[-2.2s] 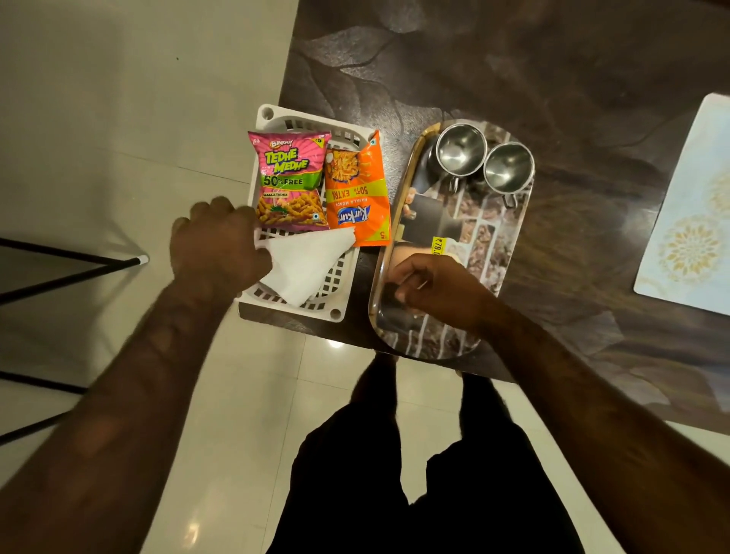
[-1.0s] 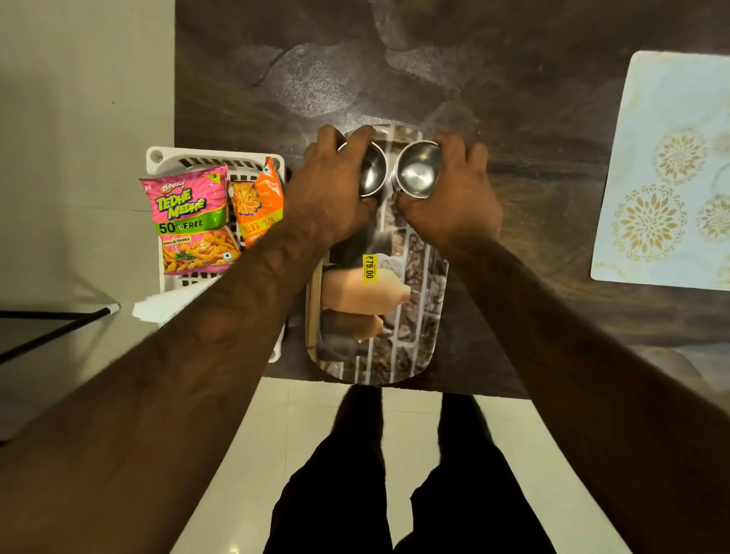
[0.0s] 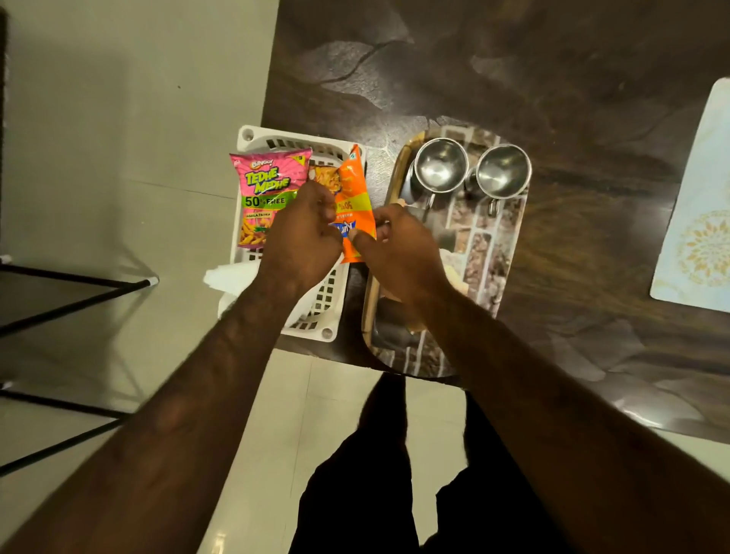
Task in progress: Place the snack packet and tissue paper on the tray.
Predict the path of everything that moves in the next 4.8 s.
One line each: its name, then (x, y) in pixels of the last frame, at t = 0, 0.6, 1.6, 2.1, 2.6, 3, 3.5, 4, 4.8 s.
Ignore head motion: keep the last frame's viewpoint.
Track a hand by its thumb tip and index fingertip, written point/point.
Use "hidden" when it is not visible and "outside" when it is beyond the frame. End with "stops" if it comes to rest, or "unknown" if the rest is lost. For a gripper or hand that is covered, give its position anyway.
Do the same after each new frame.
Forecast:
orange Kurkure snack packet: (348, 206) (404, 248) (407, 279) (434, 273) (425, 244) (415, 247) stops
pink Tedhe Medhe snack packet: (269, 194) (269, 194) (269, 194) (269, 194) (269, 194) (269, 194) (277, 199) (302, 202) (490, 287)
left hand: (326, 232)/(332, 207) (376, 193)/(387, 200) (377, 305)/(389, 294) (397, 311)/(377, 302) (429, 304)/(409, 253) (403, 299)/(397, 260) (275, 200)/(242, 205) (288, 212)/(261, 199) (487, 287)/(458, 267)
right hand: (356, 230)/(365, 222) (432, 261)/(422, 251) (460, 283)/(460, 288) (440, 268)/(436, 262) (425, 248)/(450, 234) (425, 256)/(456, 223) (418, 274)/(407, 267) (367, 248)/(377, 230) (481, 269)/(487, 272)

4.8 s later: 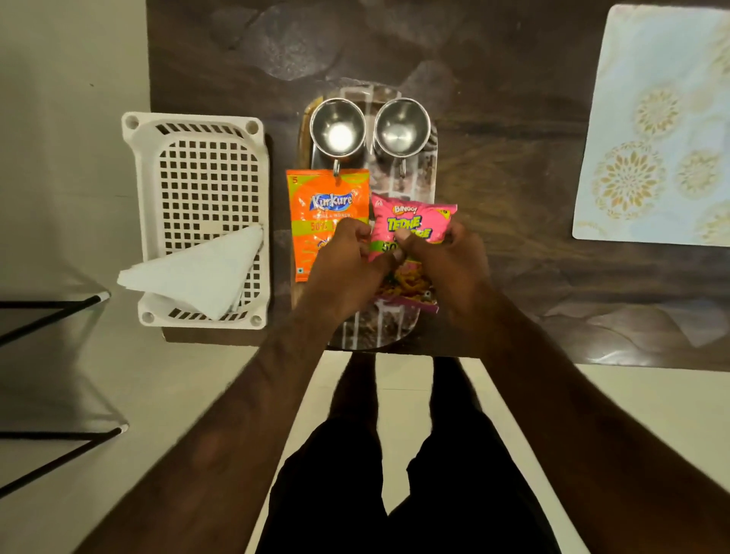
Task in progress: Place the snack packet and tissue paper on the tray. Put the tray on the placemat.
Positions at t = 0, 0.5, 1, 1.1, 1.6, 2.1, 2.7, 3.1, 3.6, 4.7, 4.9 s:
pink Tedhe Medhe snack packet: (408, 249) (407, 225) (402, 216) stops
white folded tissue paper: (203, 273) (203, 273) (203, 273) (203, 273) (215, 269) (223, 265) (278, 267) (302, 276) (361, 320) (349, 305) (349, 305)
left hand: (401, 249)/(373, 233) (356, 280)/(349, 210) (361, 285)/(348, 211) (356, 277)/(346, 213) (189, 277)/(177, 238) (211, 279)/(205, 258) (283, 268)/(281, 247) (327, 284)/(315, 252) (331, 330)/(323, 303) (170, 274)/(146, 263) (161, 295)/(125, 302)
right hand: (391, 231)/(406, 234) (397, 208)/(429, 196) (394, 196)/(438, 186) (394, 197)/(440, 187) (393, 260)/(383, 253) (294, 292)/(289, 278) (298, 263)/(295, 254) (338, 287)/(319, 275) (378, 324)/(379, 308) (321, 271)/(330, 296) (273, 188)/(266, 196)

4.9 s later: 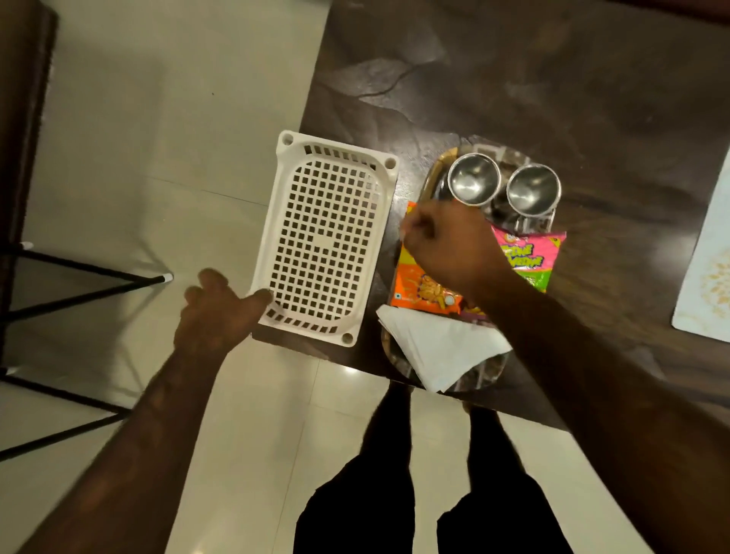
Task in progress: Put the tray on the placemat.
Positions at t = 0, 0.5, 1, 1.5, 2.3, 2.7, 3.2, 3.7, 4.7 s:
orange Kurkure snack packet: (424, 274) (424, 274) (424, 274) (424, 274) (424, 274) (424, 274) (424, 274) (470, 244) outside
pink Tedhe Medhe snack packet: (527, 263) (527, 263) (527, 263) (527, 263) (527, 263) (527, 263) (527, 263) (524, 311) outside
white folded tissue paper: (440, 344) (440, 344) (440, 344) (440, 344) (440, 344) (440, 344) (440, 344) (425, 322) outside
white plastic basket: (325, 238) (329, 207) (376, 77) (426, 29) (416, 30) stops
patterned oval serving tray: (470, 268) (470, 268) (470, 268) (470, 268) (470, 268) (468, 277) (462, 280) (480, 279) outside
steel cup with handle: (473, 179) (473, 179) (473, 179) (473, 179) (473, 179) (473, 179) (473, 179) (551, 195) outside
steel cup with handle: (533, 190) (533, 190) (533, 190) (533, 190) (533, 190) (533, 190) (533, 190) (595, 246) outside
left hand: (271, 295)/(234, 295) (256, 263)/(244, 245) (303, 117)/(295, 78) (338, 32)/(350, 9) (368, 224)/(361, 213) (409, 368)/(403, 364) (412, 382)/(413, 364) (384, 338)/(385, 307) outside
right hand: (411, 224)/(400, 229) (399, 178)/(398, 152) (469, 92)/(472, 68) (506, 69)/(510, 53) (511, 146)/(499, 146) (509, 162)/(496, 156) (520, 169)/(503, 161) (597, 206)/(593, 196) outside

